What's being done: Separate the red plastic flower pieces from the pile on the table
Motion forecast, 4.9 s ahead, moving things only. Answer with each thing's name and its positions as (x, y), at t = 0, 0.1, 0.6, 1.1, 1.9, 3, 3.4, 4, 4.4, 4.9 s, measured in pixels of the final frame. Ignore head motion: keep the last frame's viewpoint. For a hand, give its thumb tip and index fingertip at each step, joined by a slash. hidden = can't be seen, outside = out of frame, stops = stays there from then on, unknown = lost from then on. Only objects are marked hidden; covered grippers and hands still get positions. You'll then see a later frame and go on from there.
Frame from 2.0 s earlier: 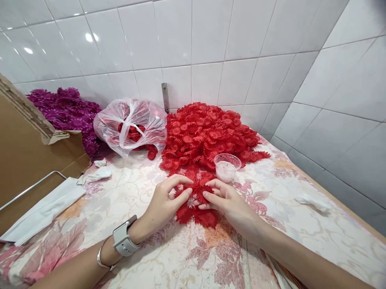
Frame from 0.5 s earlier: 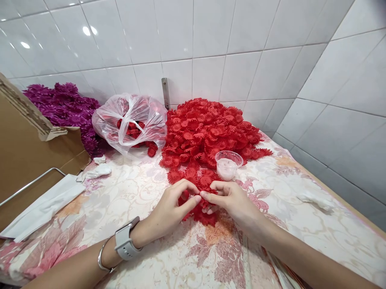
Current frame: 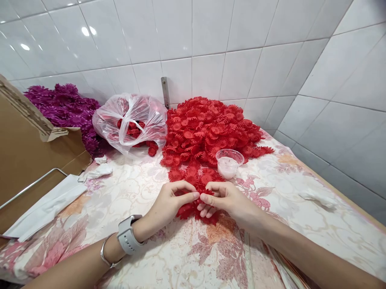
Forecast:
layered red plastic flower pieces: (200, 195) (200, 195) (207, 189) (202, 193) (203, 196) (211, 179) (204, 193) (199, 194) (195, 186) (190, 181)
left hand: (200, 194)/(199, 199) (201, 193)/(198, 198) (181, 176)/(177, 170) (201, 193)/(201, 188) (202, 194)/(202, 196) (179, 181)/(178, 172) (203, 194)/(204, 194) (200, 190)/(197, 194) (190, 183)/(188, 180) (191, 184)/(192, 178)
right hand: (197, 193)/(204, 202) (196, 194)/(203, 201) (204, 183)/(206, 187) (201, 188)/(214, 197) (198, 194)/(207, 203) (210, 175)/(209, 184) (201, 189)/(207, 203) (197, 197)/(205, 209) (206, 183)/(207, 195) (210, 181)/(205, 174)

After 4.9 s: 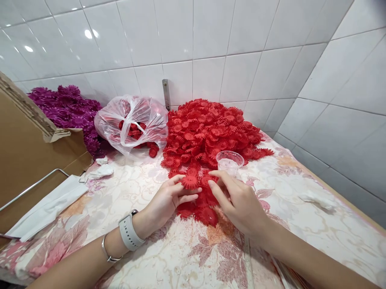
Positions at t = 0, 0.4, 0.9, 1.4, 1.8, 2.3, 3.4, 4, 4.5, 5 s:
layered red plastic flower pieces: (191, 182) (199, 190) (200, 198) (200, 192) (203, 191) (221, 182) (202, 188) (202, 190) (201, 190) (215, 181)
left hand: (192, 185)/(193, 179) (202, 194)/(198, 200) (203, 197)/(178, 200) (198, 189)/(195, 200) (199, 188)/(190, 198) (186, 174)/(179, 184) (192, 183)/(193, 172) (201, 192)/(201, 197) (198, 190)/(196, 188) (172, 163)/(171, 165)
right hand: (210, 182)/(206, 176) (201, 194)/(201, 192) (199, 190)/(205, 208) (204, 185)/(207, 191) (207, 183)/(210, 189) (220, 186)/(220, 186) (206, 192)/(205, 198) (205, 186)/(203, 190) (200, 191)/(211, 201) (211, 180)/(218, 190)

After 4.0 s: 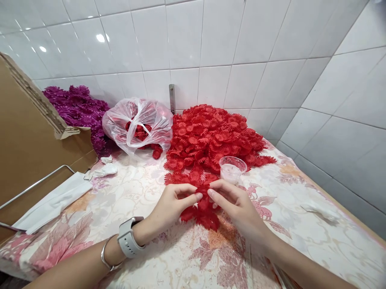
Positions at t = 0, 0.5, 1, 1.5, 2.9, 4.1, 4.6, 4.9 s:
layered red plastic flower pieces: (205, 193) (204, 193) (219, 185) hidden hidden hidden hidden hidden
left hand: (204, 195)/(204, 200) (201, 193)/(199, 191) (177, 165)/(176, 167) (182, 166)/(184, 166) unknown
right hand: (208, 190)/(206, 194) (204, 194)/(214, 205) (214, 184)/(222, 194) (215, 168)/(205, 157) (242, 165)/(233, 166) (240, 175)/(232, 175) (237, 176)/(230, 175) (236, 177)/(229, 176)

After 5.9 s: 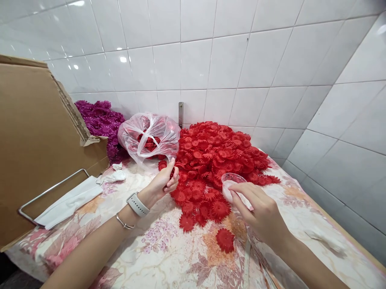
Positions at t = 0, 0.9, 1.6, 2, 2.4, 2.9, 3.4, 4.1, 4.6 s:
small stack of red flower pieces: (172, 172) (181, 170) (179, 173) (176, 173) (175, 176) (185, 183) (188, 186) (198, 195) (209, 197)
left hand: (174, 160)/(175, 177) (178, 164)/(183, 165) (180, 164)/(189, 167) (178, 166)/(174, 180) (181, 169)/(179, 178) (193, 172)/(197, 177) (188, 172)/(194, 178) (200, 188)/(209, 185) (203, 193)/(209, 192)
right hand: (235, 193)/(229, 192) (236, 192)/(229, 192) (240, 188)/(235, 188) (243, 184)/(238, 184) (245, 182)/(240, 182) (245, 179)/(241, 180) (236, 180)/(229, 185) (202, 192)/(194, 194) (207, 199)/(199, 201)

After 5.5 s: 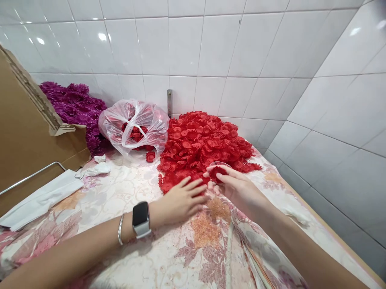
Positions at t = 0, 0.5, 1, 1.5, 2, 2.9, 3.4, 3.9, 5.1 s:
small stack of red flower pieces: (218, 175) (207, 188) (207, 190) (209, 193) (209, 192) (208, 195) (205, 195) (210, 197) (202, 197)
left hand: (205, 209)/(218, 202) (191, 173)/(195, 175) (191, 185)/(197, 184) (196, 186)/(199, 190) (200, 192)/(204, 196) (197, 188)/(198, 199) (197, 187)/(199, 187) (201, 192)/(202, 192) (192, 187)/(194, 187)
right hand: (214, 173)/(210, 170) (201, 190)/(200, 192) (206, 190)/(201, 182) (205, 195)/(200, 187) (205, 199)/(203, 190) (204, 194)/(199, 190) (198, 194)/(195, 197) (196, 194)/(202, 203) unknown

